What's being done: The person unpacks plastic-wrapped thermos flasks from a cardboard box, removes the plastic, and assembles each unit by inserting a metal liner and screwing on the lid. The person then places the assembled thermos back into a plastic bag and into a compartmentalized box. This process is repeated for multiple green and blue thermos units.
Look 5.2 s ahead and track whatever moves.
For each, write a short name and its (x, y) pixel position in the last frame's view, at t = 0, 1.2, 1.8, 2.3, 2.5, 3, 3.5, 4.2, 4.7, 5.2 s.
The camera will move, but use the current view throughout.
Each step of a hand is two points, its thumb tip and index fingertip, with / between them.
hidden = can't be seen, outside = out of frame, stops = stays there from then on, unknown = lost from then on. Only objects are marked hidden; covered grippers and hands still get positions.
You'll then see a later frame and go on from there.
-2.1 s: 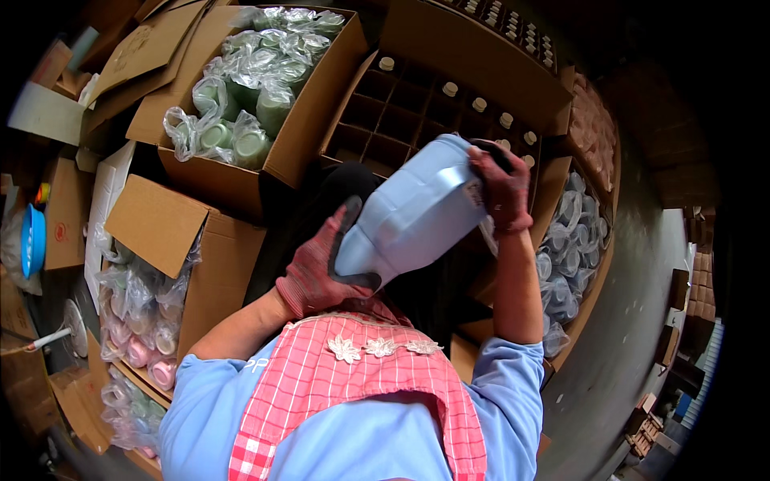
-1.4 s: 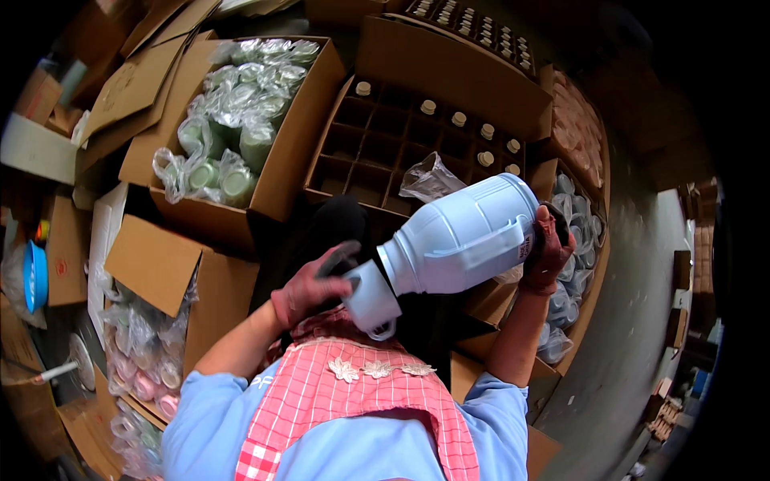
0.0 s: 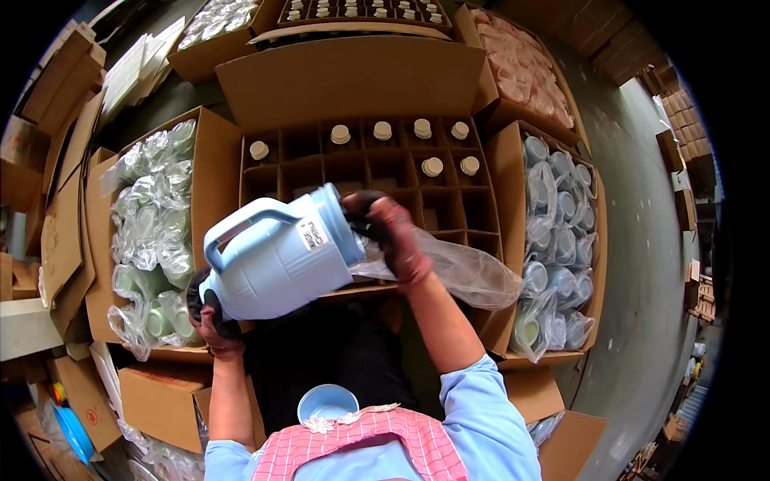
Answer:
blue thermos body with handle: (277, 259) (258, 240) (279, 362) (297, 392) (290, 395) (342, 413) (414, 416) (350, 403) (282, 391) (245, 343)
silver liner with white stopper: (432, 167) (442, 153) outside (346, 408) (331, 451) (353, 435) (372, 420) (262, 419) (253, 375) (248, 337)
left hand: (207, 305)/(204, 278) (194, 270)/(208, 257) (198, 344)/(203, 313) (220, 370)/(240, 361) (209, 376)/(228, 372) (240, 408)/(235, 371) outside outside/(223, 403) (209, 410)/(209, 367) (240, 369)/(226, 340)
right hand: (371, 209)/(356, 211) (447, 161)/(465, 127) (387, 439)/(357, 372) (396, 454)/(403, 426) (372, 469)/(371, 426) (449, 437)/(460, 361) (472, 330)/(434, 317) (446, 365)/(421, 341) (322, 370)/(319, 348) (345, 258)/(346, 228)

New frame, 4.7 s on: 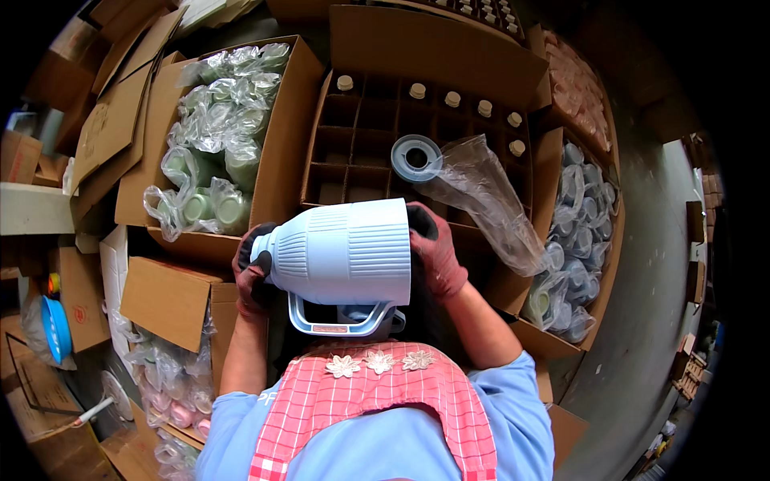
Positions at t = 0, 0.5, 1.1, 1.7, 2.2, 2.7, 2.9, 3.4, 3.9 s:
blue thermos body with handle: (343, 253) (301, 221) (295, 245) (300, 248) (292, 234) (294, 234) (306, 237) (310, 245) (321, 241)
blue threaded base cap: (416, 158) (415, 156) (411, 164) (409, 175) (409, 176) (397, 163) (366, 186) (363, 223) (380, 216)
silver liner with white stopper: (320, 233) (316, 211) (320, 226) (339, 216) (316, 219) (324, 215) (345, 216) hidden hidden
left hand: (254, 264)/(267, 226) (289, 244)/(281, 218) (256, 254)/(274, 241) (252, 275)/(260, 245) (229, 272)/(250, 249) (233, 270)/(256, 244) (240, 272)/(265, 243) (246, 260)/(259, 264) (253, 253)/(273, 240)
right hand: (394, 230)/(392, 215) (400, 186)/(407, 163) (406, 187)/(416, 168) (345, 234)/(350, 171) (397, 203)/(407, 178) (406, 188)/(406, 162) (392, 242)/(389, 187) (384, 292)/(390, 227) (393, 289)/(399, 215)

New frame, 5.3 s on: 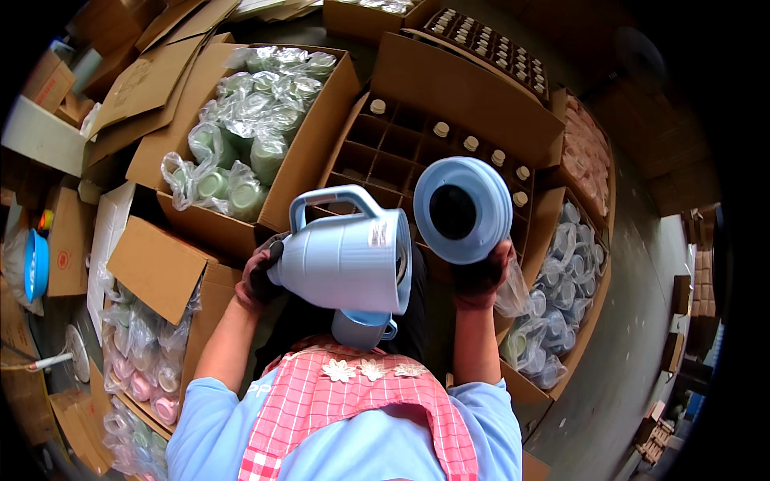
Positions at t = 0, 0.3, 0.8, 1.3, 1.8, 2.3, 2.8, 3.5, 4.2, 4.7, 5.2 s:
blue thermos body with handle: (343, 262) (379, 292) (379, 292) (379, 292) (379, 292) (379, 292) (379, 292) (363, 282) (342, 267) (352, 272) (355, 267)
blue threaded base cap: (462, 209) (442, 169) (385, 154) (391, 153) (413, 136) (424, 137) (399, 163) (464, 249) (462, 276) (425, 283) (426, 276)
silver liner with white stopper: hidden hidden hidden hidden hidden hidden hidden (411, 301) (378, 271) hidden hidden
left hand: (274, 255)/(296, 235) (268, 219)/(314, 193) (337, 142)/(356, 132) (390, 161)/(386, 127) (387, 106)/(396, 99) (381, 111)/(394, 108) (372, 121)/(382, 125) (299, 284)/(308, 243) (275, 248)/(292, 242) (295, 261)/(298, 248) (282, 250)/(300, 246)
right hand: (504, 245)/(480, 213) (498, 179)/(461, 157) (421, 179)/(437, 146) (398, 167)/(409, 131) (442, 156)/(423, 127) (433, 150)/(435, 130) (423, 204)/(422, 156) (478, 270)/(470, 260) (454, 330)/(468, 281) (405, 340)/(439, 290) (407, 329)/(439, 280)

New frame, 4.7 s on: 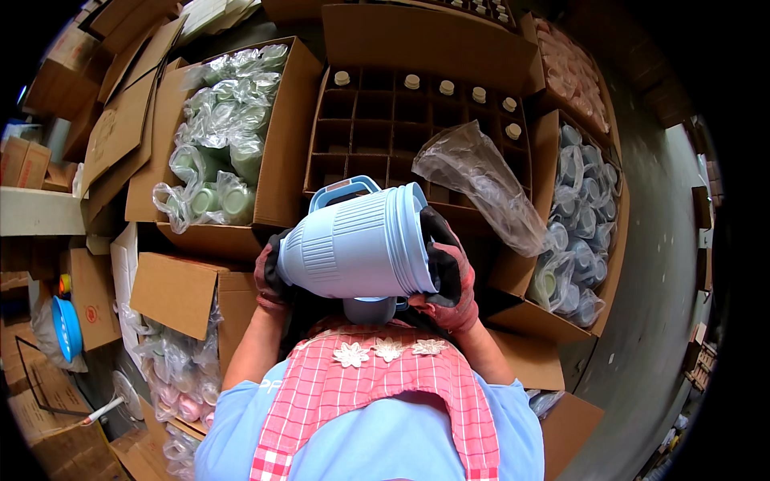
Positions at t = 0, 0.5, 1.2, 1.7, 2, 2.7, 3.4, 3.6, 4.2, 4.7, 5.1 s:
blue thermos body with handle: (346, 247) (350, 241) (349, 220) (356, 220) (358, 196) (370, 195) (344, 187) (350, 200) (354, 199) (338, 192) (342, 229)
blue threaded base cap: (413, 239) (415, 231) (431, 193) (429, 193) (448, 178) (452, 162) (428, 164) (421, 192) (436, 185) (416, 193) (405, 239)
left hand: (290, 250)/(290, 236) (276, 243)/(292, 234) (259, 265)/(264, 210) (264, 257)/(280, 209) (275, 252)/(264, 208) (311, 264)/(266, 197) (261, 213)/(256, 182) (269, 200)/(276, 184) (271, 199)/(263, 178) (254, 183)/(259, 168) (290, 192)/(303, 194)
right hand: (406, 304)/(431, 244) (405, 292)/(428, 233) (436, 222)/(430, 202) (443, 236)/(439, 202) (452, 230)/(448, 194) (458, 206)/(447, 196) (432, 218)/(446, 180) (422, 230)/(433, 183) (422, 230)/(437, 177) (441, 204)/(435, 184) (425, 253)/(409, 257)

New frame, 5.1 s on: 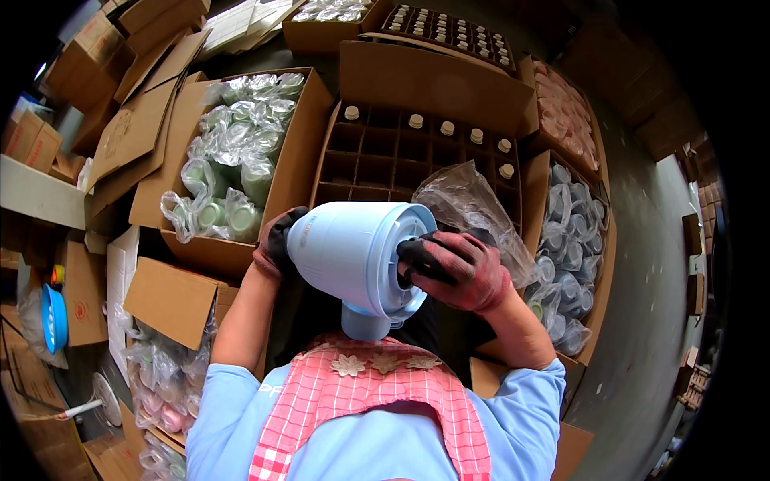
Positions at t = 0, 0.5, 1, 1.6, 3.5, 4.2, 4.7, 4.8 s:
blue thermos body with handle: (346, 250) (367, 296) (357, 241) (417, 268) (363, 260) stops
blue threaded base cap: (403, 262) (365, 347) (419, 252) hidden (365, 218) (365, 218) hidden hidden
clear plastic bag: (475, 213) (475, 213) (475, 213) (475, 213) (362, 159) (357, 220) (396, 231) (376, 222)
left hand: (299, 213)/(311, 216) (345, 239)/(354, 234) (270, 258)/(288, 203) (373, 320)/(380, 298) (340, 160)/(343, 157) (297, 271)/(292, 253) (329, 272)/(321, 245) (323, 275)/(317, 257)
right hand: (422, 272)/(409, 273) (421, 337)/(405, 351) (452, 248)/(461, 220) (445, 229)/(426, 226) (386, 211)/(380, 194) (442, 287)/(432, 272) (408, 337)/(405, 323) (418, 331)/(420, 317)

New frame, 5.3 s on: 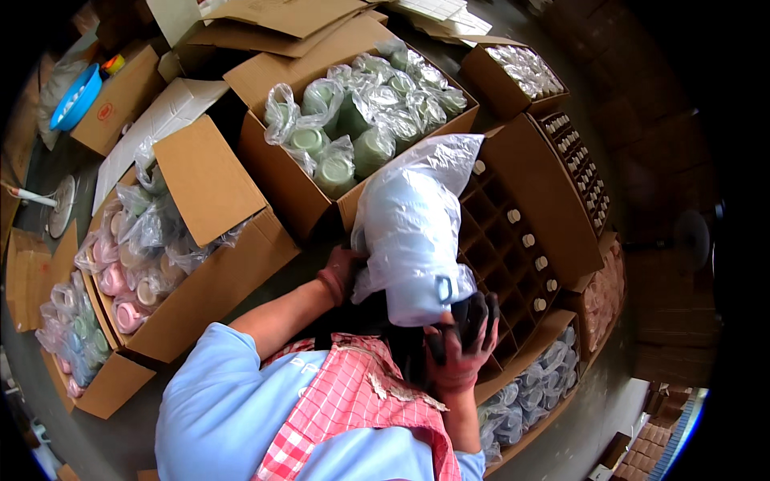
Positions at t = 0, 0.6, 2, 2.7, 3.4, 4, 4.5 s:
blue thermos body with handle: (409, 228) (388, 119) (373, 128) hidden hidden hidden hidden
blue cup lid: (419, 298) (383, 161) hidden hidden hidden hidden hidden
clear plastic bag: (413, 216) (388, 105) (360, 125) (368, 136) stops
green thermos body with handle: (373, 148) (373, 148) (373, 148) (439, 256) (434, 323) (434, 314) (463, 327)
clear plastic bag: (375, 138) (375, 138) (375, 138) (451, 248) (559, 322) (520, 269) (520, 269)
left hand: (369, 257)/(374, 253) (359, 158)/(375, 156) (383, 140)/(383, 138) (423, 384)/(443, 360) (445, 282)/(461, 267) (447, 274)/(452, 266) (394, 359)/(415, 298)
right hand: (433, 331)/(444, 313) (371, 203)/(370, 193) (415, 221)/(405, 204) (541, 267)/(532, 264) (623, 332)/(612, 321) (505, 332)/(521, 311) (537, 342)/(533, 332)

